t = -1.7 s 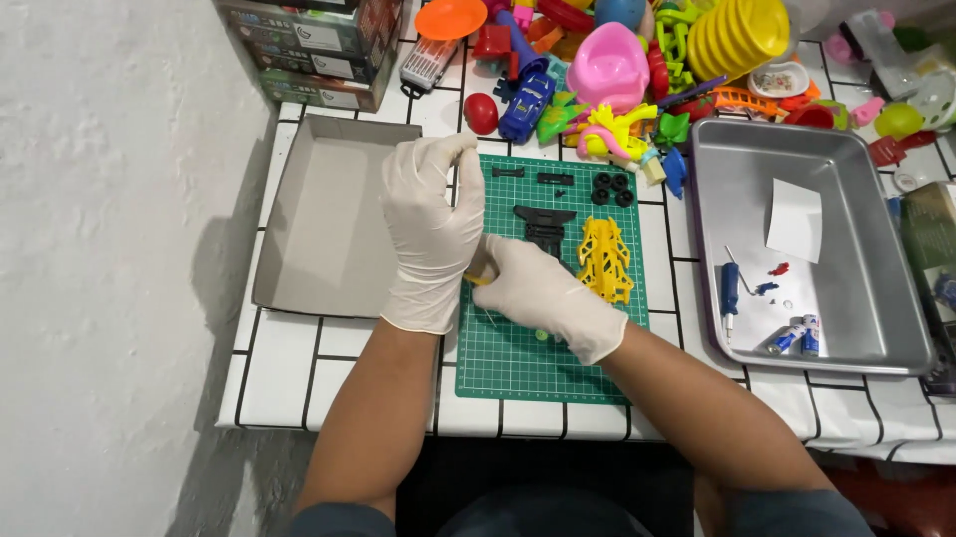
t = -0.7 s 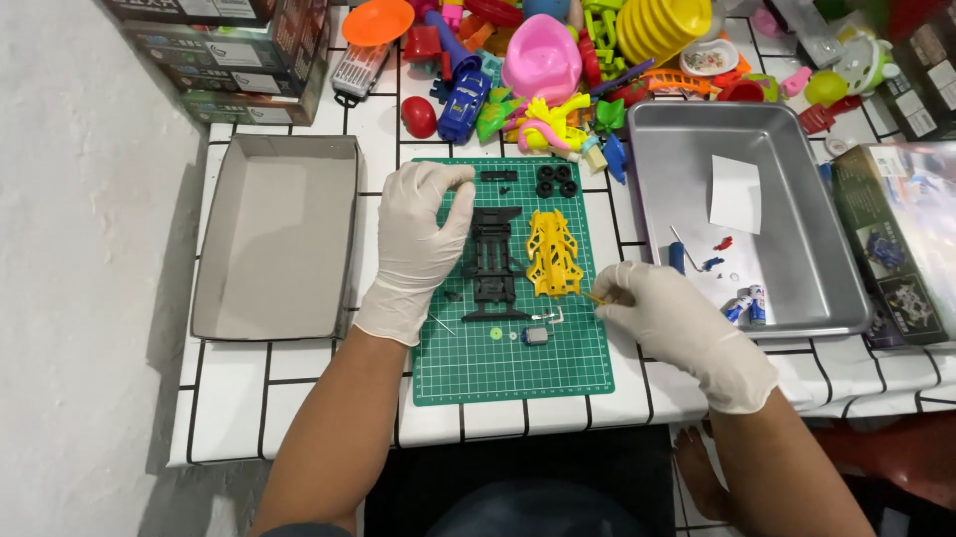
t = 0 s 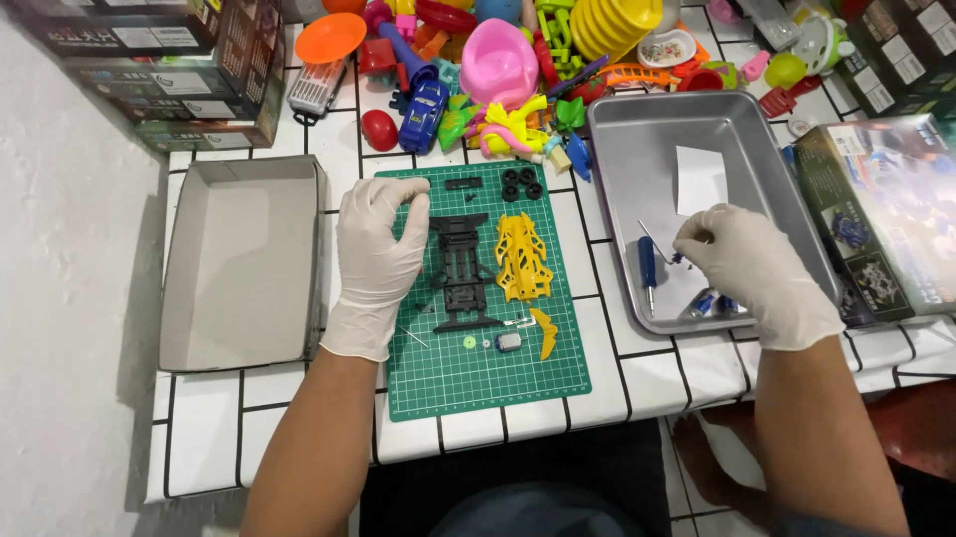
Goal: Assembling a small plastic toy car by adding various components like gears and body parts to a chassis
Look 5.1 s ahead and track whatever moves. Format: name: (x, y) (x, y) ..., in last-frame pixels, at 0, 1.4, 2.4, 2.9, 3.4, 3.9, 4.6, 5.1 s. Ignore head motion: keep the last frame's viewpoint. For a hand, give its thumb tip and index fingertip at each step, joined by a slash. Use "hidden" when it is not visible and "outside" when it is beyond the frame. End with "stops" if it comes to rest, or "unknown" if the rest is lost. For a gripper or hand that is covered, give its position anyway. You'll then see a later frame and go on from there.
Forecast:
thin metal axle: (653, 242) hidden (396, 367) stops
left hand: (421, 195)/(428, 188) (401, 191)/(409, 186) (411, 188)/(417, 179) (406, 188)/(414, 178) (400, 187)/(409, 177) (400, 186)/(407, 177) (389, 184)/(398, 174) (357, 181)/(367, 175)
right hand: (689, 245)/(682, 259) (426, 338)/(438, 341) (699, 272)/(696, 277) (686, 257)/(680, 263) (688, 267)/(674, 261) (684, 262)/(674, 261) (675, 259)/(672, 253) (413, 294)/(416, 295)

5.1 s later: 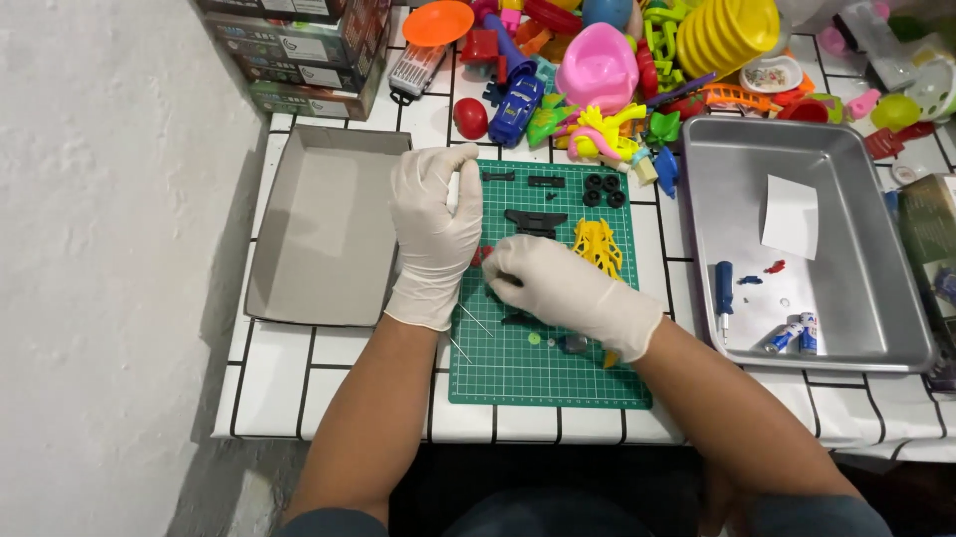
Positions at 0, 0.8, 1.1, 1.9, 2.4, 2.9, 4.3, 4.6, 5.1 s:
left hand: (468, 162)/(479, 158) (485, 168)/(494, 158) (489, 169)/(499, 158) (484, 164)/(494, 160) (493, 174)/(467, 116) (517, 228)/(486, 108) (489, 192)/(490, 207) (489, 187)/(464, 239) (515, 189)/(496, 224)
right hand: (490, 282)/(491, 284) (713, 246)/(696, 237) (765, 310)/(749, 297) (632, 283)/(624, 273) (472, 275)/(491, 274) (630, 240)/(600, 213) (784, 253)/(783, 281) (673, 231)/(701, 272) (618, 227)/(642, 271)

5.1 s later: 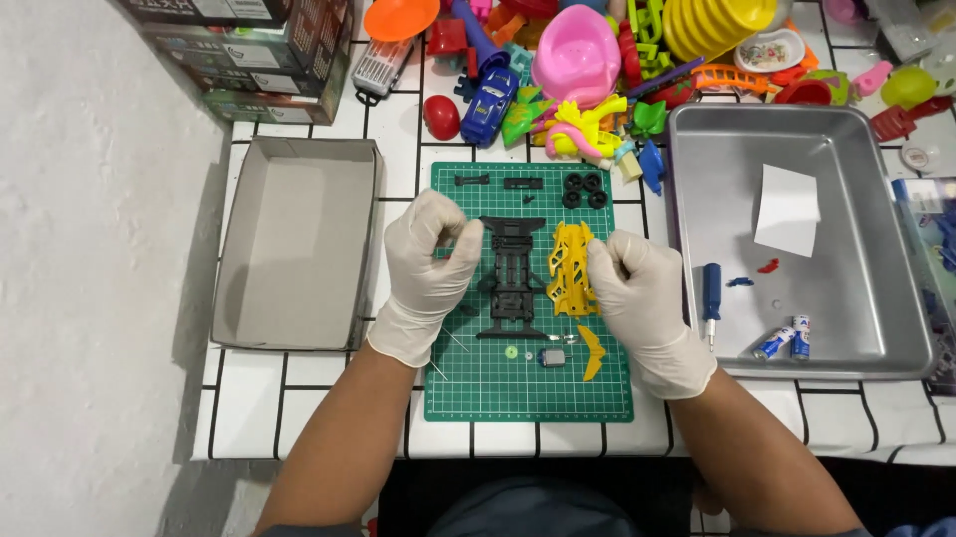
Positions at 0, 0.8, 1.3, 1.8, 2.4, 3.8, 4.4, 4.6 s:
thin metal axle: (438, 368) (438, 368) (438, 368) (438, 368) (438, 368) (438, 368) (438, 331) (440, 332)
left hand: (474, 210)/(456, 248) (517, 240)/(513, 214) (511, 249)/(511, 215) (509, 244)/(507, 220) (508, 238)/(506, 211) (372, 268)/(372, 165) (376, 251)/(383, 176) (381, 250)/(387, 174)
right hand: (593, 239)/(618, 287) (594, 251)/(579, 220) (554, 287)/(548, 246) (556, 288)/(549, 246) (569, 268)/(564, 235) (471, 400)/(443, 365) (476, 398)/(447, 368) (477, 394)/(452, 367)

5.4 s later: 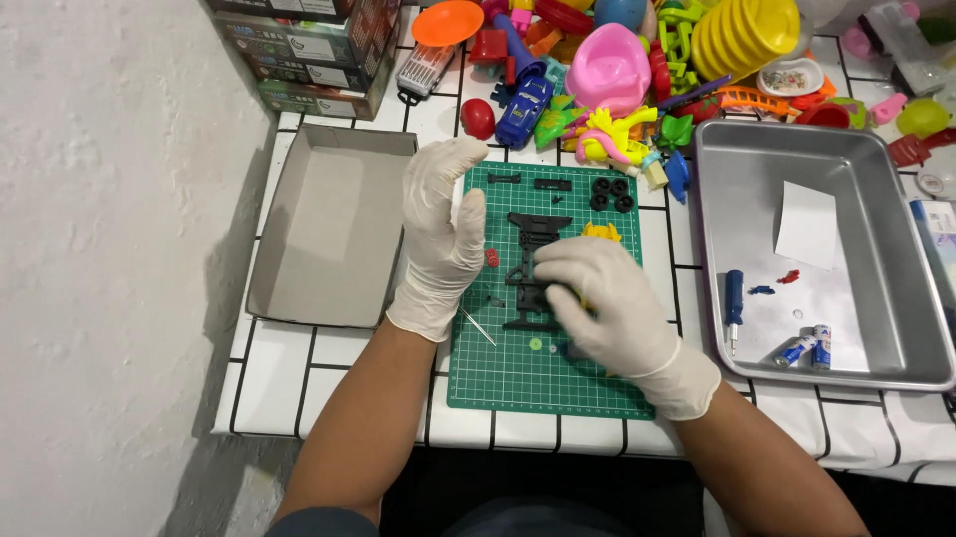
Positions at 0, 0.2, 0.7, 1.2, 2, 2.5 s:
left hand: (470, 194)/(484, 150) (510, 202)/(515, 162) (508, 191)/(471, 246) (524, 188)/(508, 130) (541, 229)/(520, 203) (534, 239)/(518, 205)
right hand: (553, 290)/(532, 270) (649, 236)/(641, 272) (698, 220)/(700, 259) (685, 211)/(676, 178) (567, 206)/(570, 200) (563, 199)/(563, 194)

